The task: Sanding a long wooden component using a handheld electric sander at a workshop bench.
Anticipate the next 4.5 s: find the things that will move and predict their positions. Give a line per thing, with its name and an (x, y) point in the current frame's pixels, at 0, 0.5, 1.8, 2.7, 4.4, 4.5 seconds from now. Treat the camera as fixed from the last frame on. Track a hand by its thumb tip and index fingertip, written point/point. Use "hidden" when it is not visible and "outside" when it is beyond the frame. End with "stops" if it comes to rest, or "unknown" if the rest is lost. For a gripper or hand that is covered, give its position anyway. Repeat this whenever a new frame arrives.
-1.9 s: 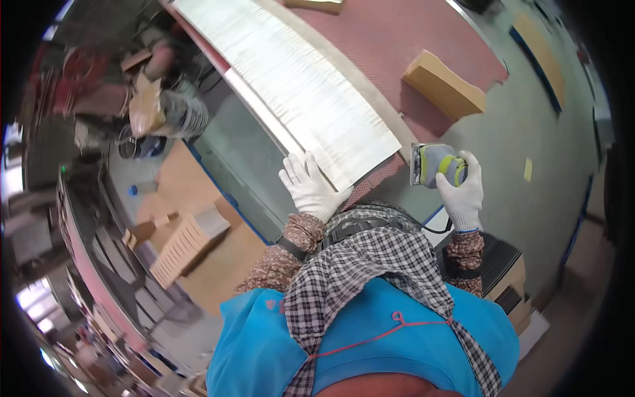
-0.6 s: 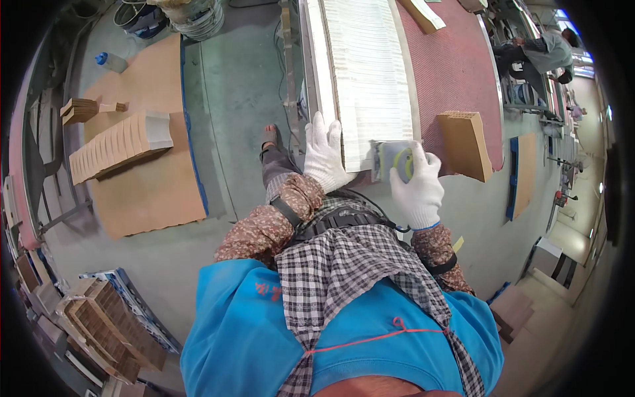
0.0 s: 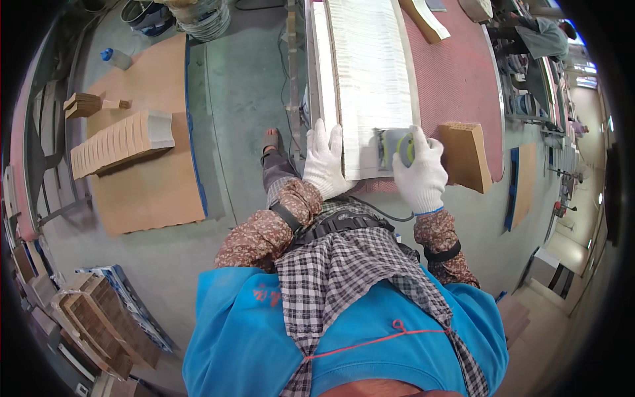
gray and green electric sander: (399, 149) (403, 139) (391, 113) (390, 93) (400, 64) (394, 63)
right hand: (397, 156)/(412, 126) (401, 146)/(418, 116) (401, 114)/(409, 83) (393, 98)/(405, 67) (397, 64)/(407, 37) (394, 63)/(404, 37)

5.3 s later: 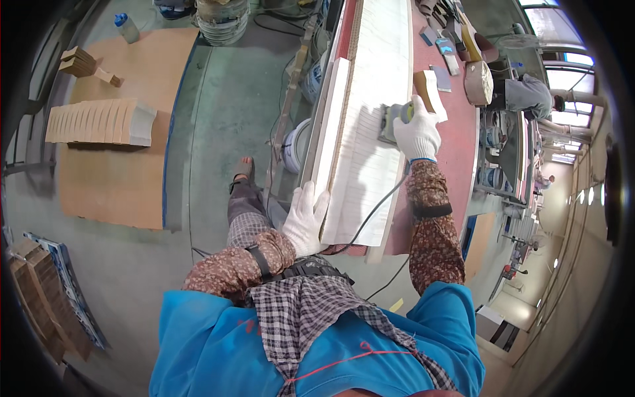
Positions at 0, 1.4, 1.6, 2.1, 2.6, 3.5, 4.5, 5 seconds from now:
gray and green electric sander: (397, 122) (381, 157) (388, 190) (369, 227) (366, 239) (361, 241) (383, 240) (405, 236)
right hand: (397, 118)/(414, 97) (387, 161)/(404, 134) (387, 197)/(404, 169) (366, 237)/(388, 212) (362, 250)/(384, 227) (359, 254)/(381, 229) (374, 251)/(393, 228) (398, 245)/(420, 225)

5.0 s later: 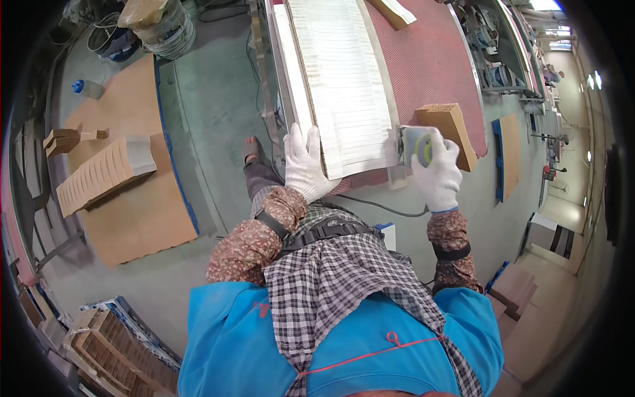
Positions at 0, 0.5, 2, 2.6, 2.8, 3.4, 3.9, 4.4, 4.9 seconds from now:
gray and green electric sander: (420, 147) (401, 163) (400, 86) (375, 42) (365, 27) (396, 156) (399, 130) (398, 130) (402, 150)
left hand: (339, 169)/(316, 128) (341, 170)/(321, 130) (343, 177)/(312, 131) (345, 181)/(314, 135) (343, 178)/(314, 134) (343, 175)/(312, 129) stops
right hand: (416, 160)/(431, 131) (407, 172)/(421, 142) (406, 87)/(418, 64) (379, 39)/(387, 19) (369, 20)/(377, 3) (402, 163)/(416, 132) (405, 133)/(418, 105) (404, 133)/(416, 103) (403, 157)/(415, 125)

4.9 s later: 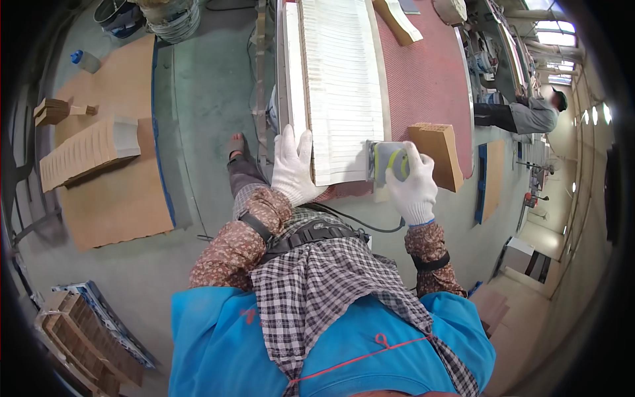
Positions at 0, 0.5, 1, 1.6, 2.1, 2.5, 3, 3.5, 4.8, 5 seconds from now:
gray and green electric sander: (391, 164) (388, 154) (361, 159) (360, 138) (359, 128) (360, 110) (362, 94) (357, 78) (355, 36) (371, 55)
right hand: (391, 171)/(407, 141) (383, 167)/(396, 134) (366, 166)/(382, 132) (367, 147)/(381, 112) (366, 134)/(379, 100) (365, 117)/(378, 83) (365, 101)/(378, 69) (363, 82)/(375, 52) (358, 35)/(365, 10) (374, 56)/(378, 29)

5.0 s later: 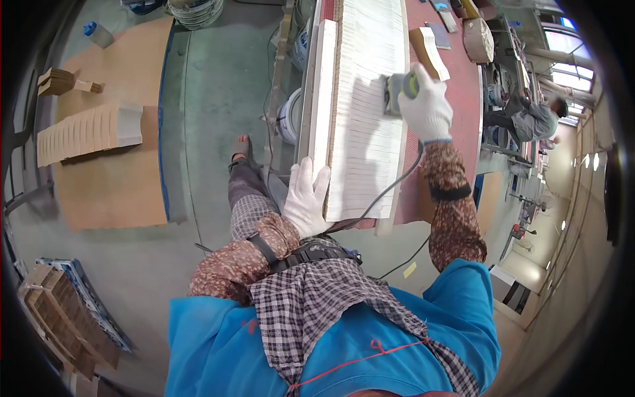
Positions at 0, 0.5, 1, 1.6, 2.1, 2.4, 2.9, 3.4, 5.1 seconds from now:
gray and green electric sander: (401, 92) (400, 135) (393, 144) (394, 187) (382, 199) (382, 195) (392, 200) (376, 207) (354, 141)
right hand: (403, 94)/(413, 67) (402, 142)/(416, 109) (399, 150)/(413, 119) (392, 198)/(408, 170) (385, 209)/(402, 180) (385, 205)/(404, 174) (387, 211)/(407, 183) (378, 219)/(399, 190) (358, 137)/(375, 100)

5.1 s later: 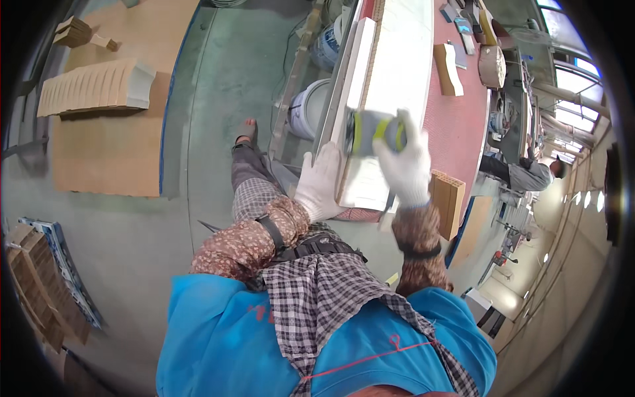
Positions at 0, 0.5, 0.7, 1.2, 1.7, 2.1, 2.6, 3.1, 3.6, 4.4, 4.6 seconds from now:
gray and green electric sander: (377, 134) (391, 72) (378, 101) (377, 154) (372, 186) (378, 196) (381, 161) (378, 192) (369, 215) (383, 111) (390, 61)
right hand: (382, 131)/(403, 100) (395, 74)/(413, 52) (385, 107)/(405, 79) (380, 163)/(403, 135) (373, 200)/(399, 172) (379, 211)/(405, 184) (383, 174)/(408, 147) (379, 207)/(403, 179) (371, 231)/(390, 202) (391, 117)/(411, 89) (398, 60)/(415, 39)

